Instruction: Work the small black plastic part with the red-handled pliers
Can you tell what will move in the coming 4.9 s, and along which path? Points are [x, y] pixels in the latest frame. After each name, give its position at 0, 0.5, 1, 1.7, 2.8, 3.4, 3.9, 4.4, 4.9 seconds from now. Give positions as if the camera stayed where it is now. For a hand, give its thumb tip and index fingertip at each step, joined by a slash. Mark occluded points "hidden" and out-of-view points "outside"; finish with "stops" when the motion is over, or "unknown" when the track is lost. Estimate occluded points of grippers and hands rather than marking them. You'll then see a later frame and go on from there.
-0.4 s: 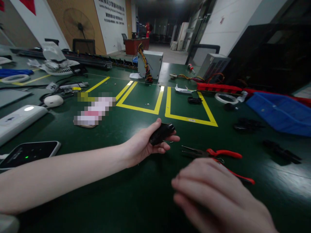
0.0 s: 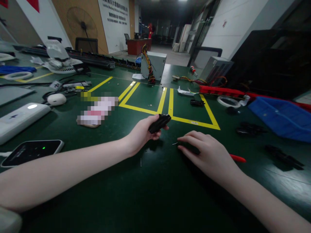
red-handled needle-nose pliers: [214, 155] [214, 155] [214, 155] [214, 155] [214, 155] [214, 155] [219, 161] [222, 170] [218, 171]
small black plastic part: [159, 123] [171, 152] [171, 159] [170, 157] [169, 158] [170, 154] [172, 155] [172, 157] [171, 158]
left hand: [159, 114]/[168, 120] [175, 163]/[184, 133] [176, 169]/[187, 142] [175, 168]/[185, 132] [179, 167]/[185, 158] [179, 164]/[186, 153] [179, 163]/[189, 152] [179, 166]/[187, 157] [179, 168]/[188, 158]
right hand: [183, 145]/[178, 141] [177, 143]/[171, 143] [174, 144]/[174, 143] [185, 146]/[181, 148] [189, 154]/[182, 157] [205, 154]/[198, 134] [215, 167]/[216, 155] [217, 176]/[219, 161] [212, 175]/[216, 163]

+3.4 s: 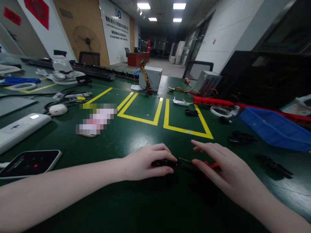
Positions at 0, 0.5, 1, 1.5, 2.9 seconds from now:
red-handled needle-nose pliers: [206, 166] [210, 171] [212, 180] [208, 181] [211, 182]
small black plastic part: [163, 164] [165, 164] [165, 167] [164, 167] [167, 171]
left hand: [172, 173]/[178, 162] [172, 172]/[181, 162] [171, 176]/[179, 166] [172, 177]/[180, 167] [171, 180]/[184, 168]
right hand: [195, 163]/[189, 144] [206, 176]/[207, 164] [208, 185]/[210, 170] [203, 184]/[207, 172] [212, 181]/[206, 170]

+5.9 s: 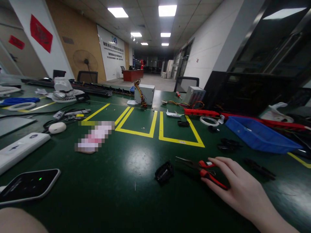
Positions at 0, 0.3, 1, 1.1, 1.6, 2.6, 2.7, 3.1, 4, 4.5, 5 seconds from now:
red-handled needle-nose pliers: [203, 169] [205, 170] [202, 173] [201, 172] [201, 176] [199, 178] stops
right hand: [206, 177]/[209, 160] [208, 177]/[211, 159] [204, 179]/[204, 161] [204, 181]/[203, 161] [203, 183]/[202, 165] [202, 187]/[201, 170] [205, 185]/[201, 166] [210, 185]/[203, 169] [208, 185]/[201, 172] stops

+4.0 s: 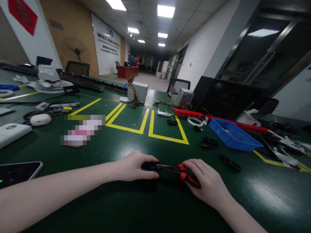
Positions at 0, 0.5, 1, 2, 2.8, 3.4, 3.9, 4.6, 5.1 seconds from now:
left hand: [159, 178]/[162, 169] [158, 178]/[164, 163] [157, 177]/[164, 159] [157, 173]/[163, 160] [157, 174]/[160, 162] [157, 176]/[160, 163] [156, 174]/[160, 163] [156, 174]/[160, 161] [156, 173]/[160, 159]

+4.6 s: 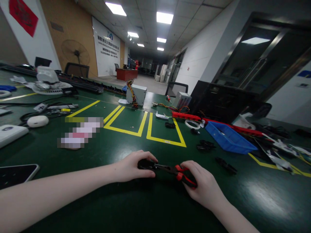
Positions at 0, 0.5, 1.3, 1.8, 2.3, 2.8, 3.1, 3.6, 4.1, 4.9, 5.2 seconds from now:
right hand: [186, 177]/[180, 166] [183, 177]/[176, 166] [183, 177]/[176, 167] [186, 177]/[179, 166] [184, 179]/[178, 168] [180, 178]/[178, 166] stops

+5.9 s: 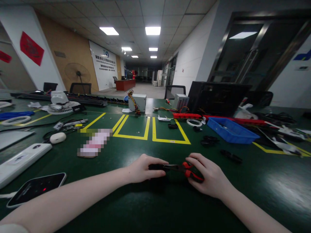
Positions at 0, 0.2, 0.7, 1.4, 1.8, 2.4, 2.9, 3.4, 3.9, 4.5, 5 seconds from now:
red-handled needle-nose pliers: [185, 169] [185, 168] [187, 161] [184, 164] [184, 163] [185, 160] [185, 167] stops
left hand: [165, 174]/[170, 166] [164, 169]/[168, 168] [165, 175]/[169, 165] [162, 174]/[168, 167] [160, 171]/[164, 170] [160, 169]/[163, 168] [162, 177]/[164, 167] [163, 176]/[163, 165] [162, 174]/[165, 164] [161, 171]/[167, 160] [161, 170]/[168, 161]
right hand: [191, 173]/[186, 160] [191, 172]/[186, 159] [189, 167]/[189, 153] [189, 165]/[188, 163] [186, 169]/[185, 146] [190, 167]/[193, 157] [192, 173]/[191, 159] [190, 174]/[189, 160] [190, 174]/[189, 163] [191, 173]/[191, 161] [191, 172]/[190, 160]

